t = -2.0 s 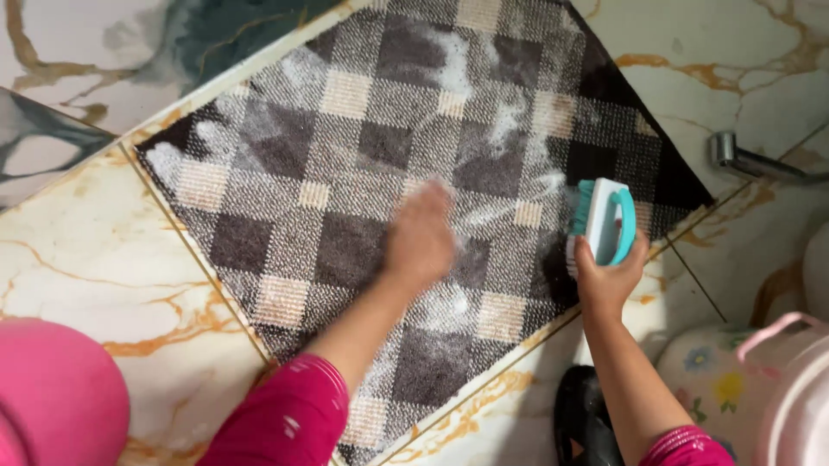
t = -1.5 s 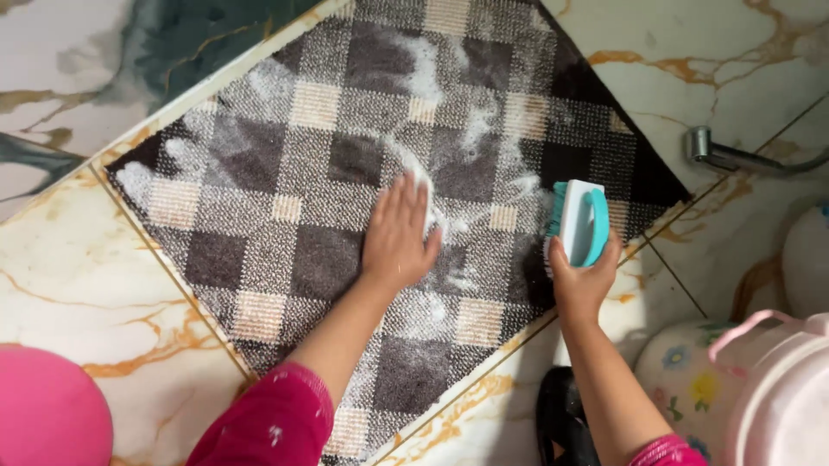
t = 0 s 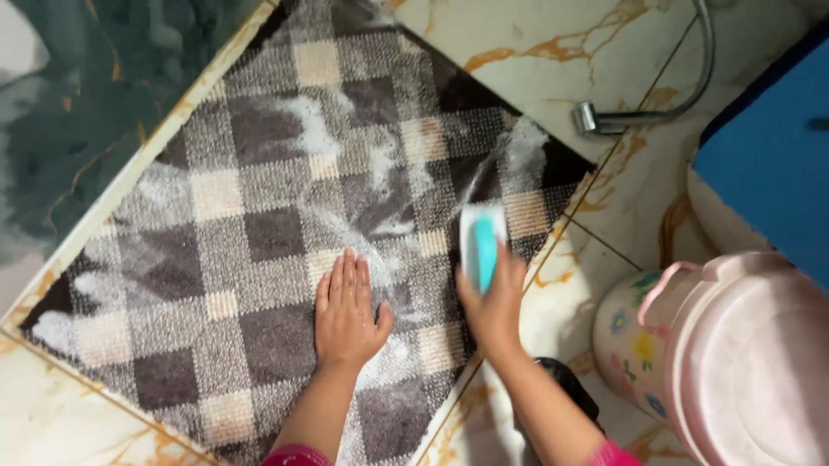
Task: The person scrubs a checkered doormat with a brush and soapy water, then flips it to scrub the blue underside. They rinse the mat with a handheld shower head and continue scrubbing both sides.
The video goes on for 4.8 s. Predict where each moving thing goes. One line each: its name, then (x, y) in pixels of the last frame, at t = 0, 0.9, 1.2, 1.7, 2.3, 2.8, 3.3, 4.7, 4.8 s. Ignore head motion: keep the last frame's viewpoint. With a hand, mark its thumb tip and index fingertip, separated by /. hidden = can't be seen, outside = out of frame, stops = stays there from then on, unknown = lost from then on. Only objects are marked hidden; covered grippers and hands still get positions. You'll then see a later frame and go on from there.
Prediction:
white and teal scrub brush: (482, 247) (500, 221) (512, 114) (473, 92) (443, 78) (426, 255) (394, 137) (395, 276) (332, 330)
left hand: (383, 304)/(356, 257) (382, 303)/(358, 257) (384, 308)/(361, 261) (383, 304)/(358, 256) (381, 301)/(356, 254) (348, 289)/(332, 243) (224, 287)/(175, 254) stops
right hand: (462, 277)/(501, 238) (475, 247)/(521, 218) (494, 134)/(531, 100) (467, 123)/(494, 77) (433, 111)/(459, 71) (436, 284)/(447, 239) (379, 158)/(408, 135) (384, 305)/(407, 246) (346, 361)/(343, 313)

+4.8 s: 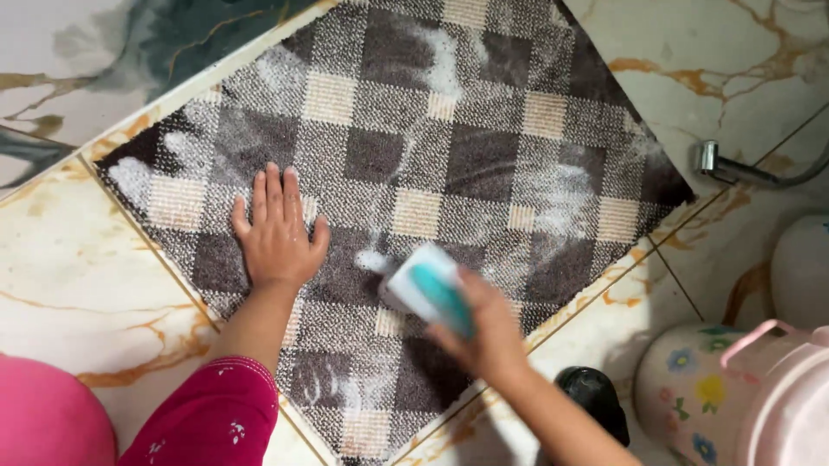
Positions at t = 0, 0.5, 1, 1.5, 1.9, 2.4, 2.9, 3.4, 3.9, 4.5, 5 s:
white and teal scrub brush: (430, 290) (575, 203) (546, 188) (496, 156) (546, 89) (582, 41) (531, 9) outside outside (443, 94) (432, 209)
left hand: (318, 218)/(285, 169) (318, 221)/(285, 174) (316, 221)/(284, 174) (317, 222)/(283, 176) (317, 226)/(283, 178) stops
right hand: (432, 326)/(451, 276) (550, 218)/(605, 194) (531, 207)/(576, 174) (479, 189)/(505, 146) (519, 114)/(536, 89) (565, 64)/(613, 24) (505, 42)/outside outside outside (432, 131)/(467, 80) (454, 212)/(469, 188)

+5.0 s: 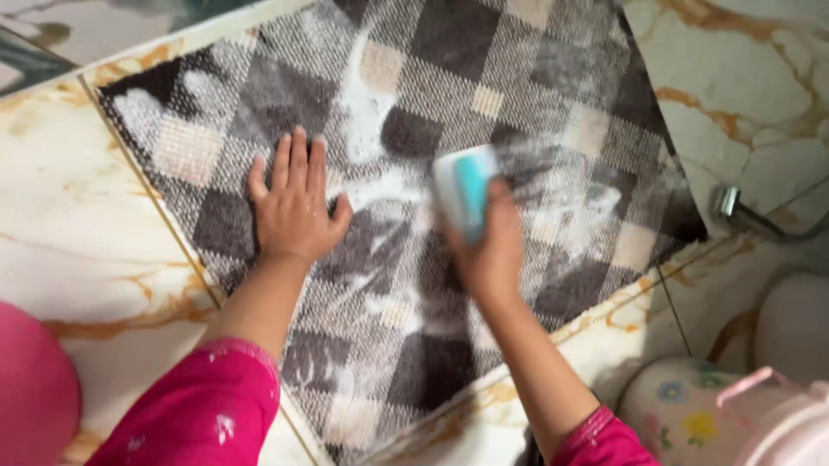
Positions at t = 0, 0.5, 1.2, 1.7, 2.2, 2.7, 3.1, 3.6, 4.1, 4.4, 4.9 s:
checkered doormat with blue underside: (402, 188) (402, 188) (402, 188) (456, 168) (468, 207) (374, 283) (363, 250) (380, 217) (373, 200) (338, 211) (351, 204)
white and teal scrub brush: (465, 192) (505, 290) (505, 298) (507, 304) (552, 280) (610, 230) (570, 240) (414, 273) (316, 309) (249, 358) (307, 334)
left hand: (341, 192)/(314, 134) (343, 210)/(314, 167) (315, 321)/(287, 316) (269, 282)/(249, 298) (244, 300)/(230, 308) (130, 401)/(113, 395) (163, 372)/(155, 357) (219, 323)/(204, 327) (236, 284)/(231, 278) (142, 331)/(152, 306) (125, 326)/(135, 311)
right hand: (489, 198)/(505, 178) (483, 310)/(533, 286) (505, 336)/(528, 265) (501, 333)/(537, 282) (536, 305)/(582, 260) (576, 251)/(647, 216) (547, 271)/(601, 225) (409, 302)/(435, 249) (321, 329)/(316, 279) (259, 391)/(261, 324) (304, 364)/(303, 290)

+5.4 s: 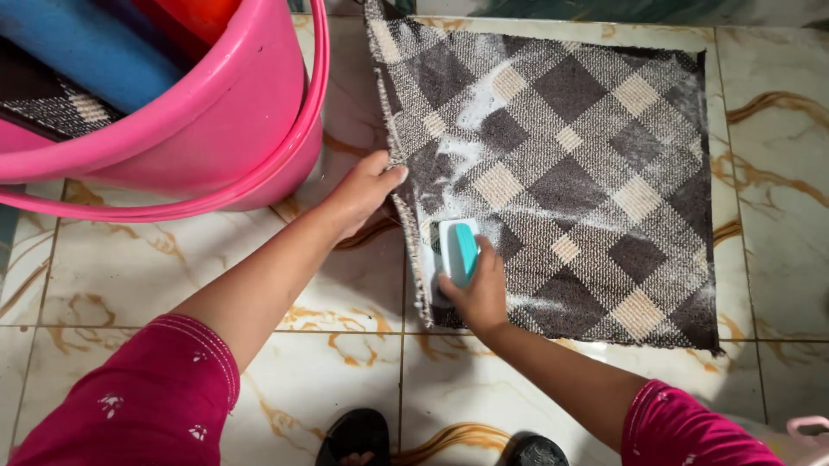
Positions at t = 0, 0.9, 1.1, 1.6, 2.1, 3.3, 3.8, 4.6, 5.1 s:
checkered doormat with blue underside: (551, 188) (588, 194) (611, 198) (630, 210) (628, 194) (591, 201) (588, 199) stops
white and teal scrub brush: (457, 254) (600, 238) (798, 197) (640, 245) (593, 154) (517, 138) (534, 74) (574, 85) (619, 66)
left hand: (404, 169)/(409, 170) (499, 173)/(493, 175) (627, 201)/(618, 195) (520, 238)/(511, 223) (490, 367)/(488, 313) (480, 342)/(482, 324) (478, 333)/(479, 323) (480, 329)/(483, 320) (479, 336)/(483, 319)
right hand: (441, 278)/(481, 235) (639, 250)/(584, 237) outside/(751, 184) (631, 286)/(659, 212) (588, 201)/(593, 146) (530, 172)/(526, 118) (537, 115)/(550, 59) (566, 125)/(597, 68) (604, 92)/(638, 40)

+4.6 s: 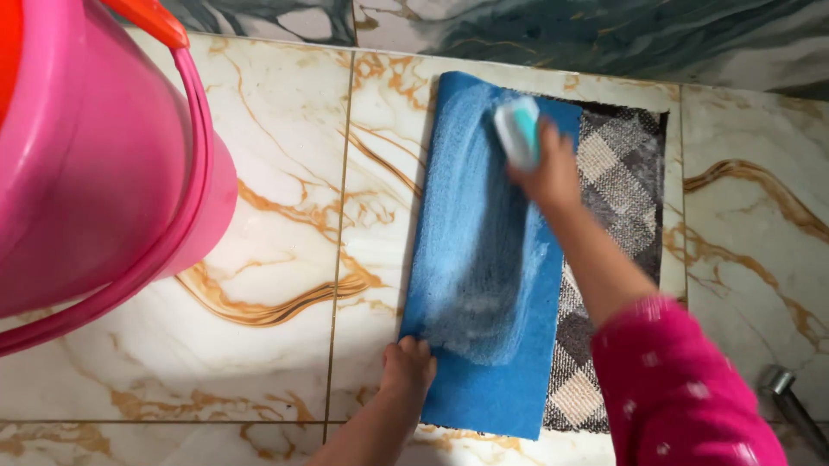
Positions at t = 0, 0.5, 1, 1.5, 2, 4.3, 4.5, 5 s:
checkered doormat with blue underside: (528, 259) (524, 258) (526, 252) (528, 305) (544, 378) stops
white and teal scrub brush: (519, 132) (565, 114) (523, 290) (475, 396) (455, 405) (474, 435) (529, 364) (497, 363)
left hand: (417, 378)/(421, 367) (414, 390)/(420, 370) (412, 374)/(418, 362) (406, 412)/(415, 358) (373, 408)/(364, 371) unknown
right hand: (510, 173)/(543, 117) (550, 138)/(585, 89) (543, 307)/(534, 282) (496, 416)/(486, 363) (461, 437)/(474, 389) (504, 461)/(484, 403) (530, 405)/(532, 350) (487, 398)/(506, 348)

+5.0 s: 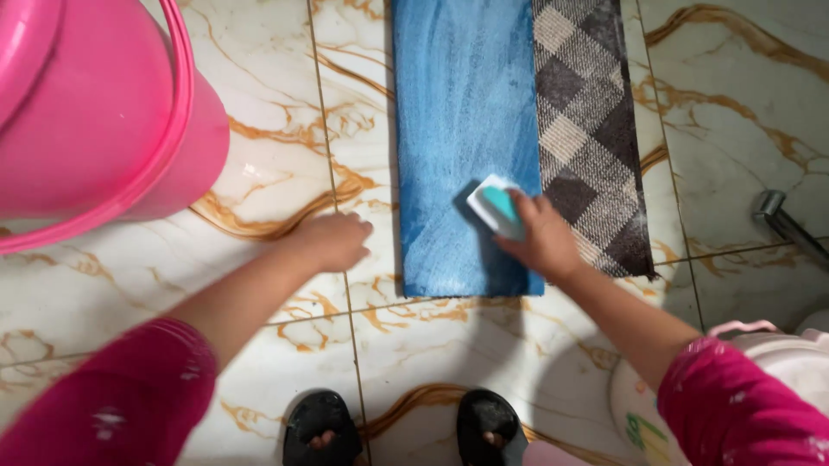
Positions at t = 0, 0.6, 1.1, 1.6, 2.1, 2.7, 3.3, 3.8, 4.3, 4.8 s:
checkered doormat with blue underside: (512, 136) (532, 128) (543, 124) (578, 121) (625, 143) (592, 126) (572, 112) (560, 104) (565, 97) (578, 91)
white and teal scrub brush: (499, 208) (536, 166) (505, 182) (699, 155) (594, 179) (516, 231) (502, 233) (499, 200) (545, 84) (556, 107)
left hand: (364, 252)/(361, 238) (438, 221)/(411, 218) (474, 156)/(462, 154) (623, 223)/(622, 218) (562, 327)/(584, 285) (458, 265)/(487, 256) (438, 239)/(429, 205) (429, 239)/(421, 208) (417, 230)/(420, 210) (414, 229)/(418, 208)
right hand: (494, 242)/(505, 192) (528, 195)/(561, 147) (500, 196)/(528, 158) (687, 156)/(723, 151) (600, 221)/(613, 158) (537, 253)/(538, 199) (527, 259)/(521, 221) (526, 214)/(532, 173) (554, 114)/(573, 61) (569, 136)/(581, 83)

